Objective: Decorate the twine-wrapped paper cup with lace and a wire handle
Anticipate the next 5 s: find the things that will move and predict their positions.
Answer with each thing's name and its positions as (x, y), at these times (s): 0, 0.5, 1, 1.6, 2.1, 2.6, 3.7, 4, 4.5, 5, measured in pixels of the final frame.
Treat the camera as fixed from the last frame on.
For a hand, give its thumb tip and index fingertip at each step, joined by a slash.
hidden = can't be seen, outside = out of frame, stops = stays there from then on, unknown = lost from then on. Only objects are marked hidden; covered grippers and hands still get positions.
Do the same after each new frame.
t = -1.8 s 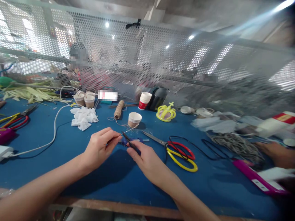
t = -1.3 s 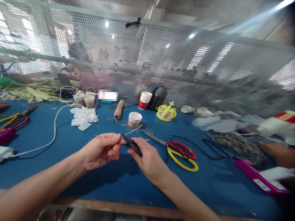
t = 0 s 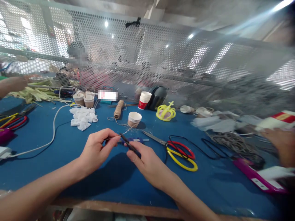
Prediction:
right hand: (126, 150)/(123, 145) (127, 150)/(129, 141) (126, 150)/(123, 147) (127, 150)/(125, 144) (125, 151)/(123, 148) (126, 152)/(128, 143) (127, 149)/(128, 141) (126, 149)/(123, 148) (127, 150)/(126, 145) (128, 148)/(127, 144)

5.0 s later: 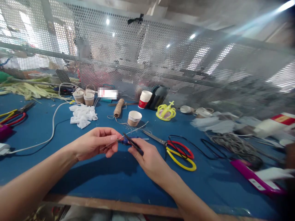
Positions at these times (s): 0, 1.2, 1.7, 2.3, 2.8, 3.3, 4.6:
thin twisted silver wire: (126, 134) (124, 133) (126, 132) (131, 131) (126, 132) (132, 131) (125, 132)

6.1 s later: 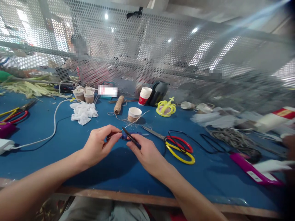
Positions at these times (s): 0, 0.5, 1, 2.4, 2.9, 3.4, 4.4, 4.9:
thin twisted silver wire: (129, 125) (129, 124) (128, 125) (135, 125) (132, 123) (130, 125) (133, 124) (139, 125)

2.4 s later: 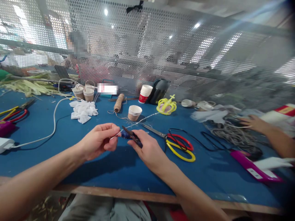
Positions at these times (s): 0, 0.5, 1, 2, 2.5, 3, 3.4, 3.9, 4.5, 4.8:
thin twisted silver wire: (135, 123) (132, 122) (130, 123) (133, 122) (139, 124) (131, 123) (139, 118) stops
right hand: (128, 140)/(128, 136) (124, 142)/(121, 140) (125, 140)/(123, 142) (124, 141)/(123, 139) (125, 142)/(126, 134) (124, 141)/(122, 139) (126, 140)/(127, 133) (125, 139)/(126, 134) stops

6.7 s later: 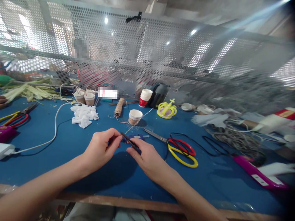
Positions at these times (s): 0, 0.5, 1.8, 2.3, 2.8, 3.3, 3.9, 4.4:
left hand: (121, 137)/(121, 143) (124, 140)/(121, 147) (120, 138)/(119, 143) (122, 136)/(120, 143) (124, 141)/(119, 147) (122, 137)/(118, 144) (120, 137)/(117, 144) (125, 141)/(120, 151)
right hand: (126, 146)/(125, 142) (128, 149)/(128, 139) (125, 147)/(124, 140) (125, 147)/(126, 141) (128, 151)/(127, 139) (126, 147)/(127, 140) (125, 147)/(125, 139) (128, 152)/(127, 140)

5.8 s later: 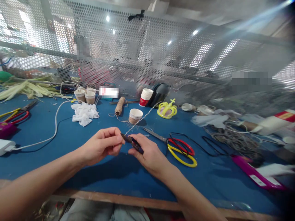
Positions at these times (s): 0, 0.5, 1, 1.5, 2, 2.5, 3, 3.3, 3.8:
black pliers: (133, 142) (133, 142) (134, 142) (135, 145) (131, 140) (133, 142) (130, 149) (127, 155) (133, 161)
thin twisted silver wire: (141, 120) (140, 118) (140, 118) (141, 118) (139, 116) (142, 117) (129, 124) (123, 124) (124, 146)
left hand: (124, 138)/(121, 145) (123, 135)/(120, 143) (123, 134)/(120, 142) (126, 141)/(121, 146) (120, 135)/(119, 138) (125, 134)/(120, 142) (118, 125)/(124, 131) (118, 129)/(122, 117) (119, 141)/(134, 142)
right hand: (129, 151)/(127, 139) (126, 145)/(126, 139) (127, 146)/(127, 139) (129, 149)/(127, 142) (125, 145)/(125, 140) (128, 145)/(127, 140) (124, 153)/(122, 149) (123, 158)/(121, 163) (139, 161)/(123, 184)

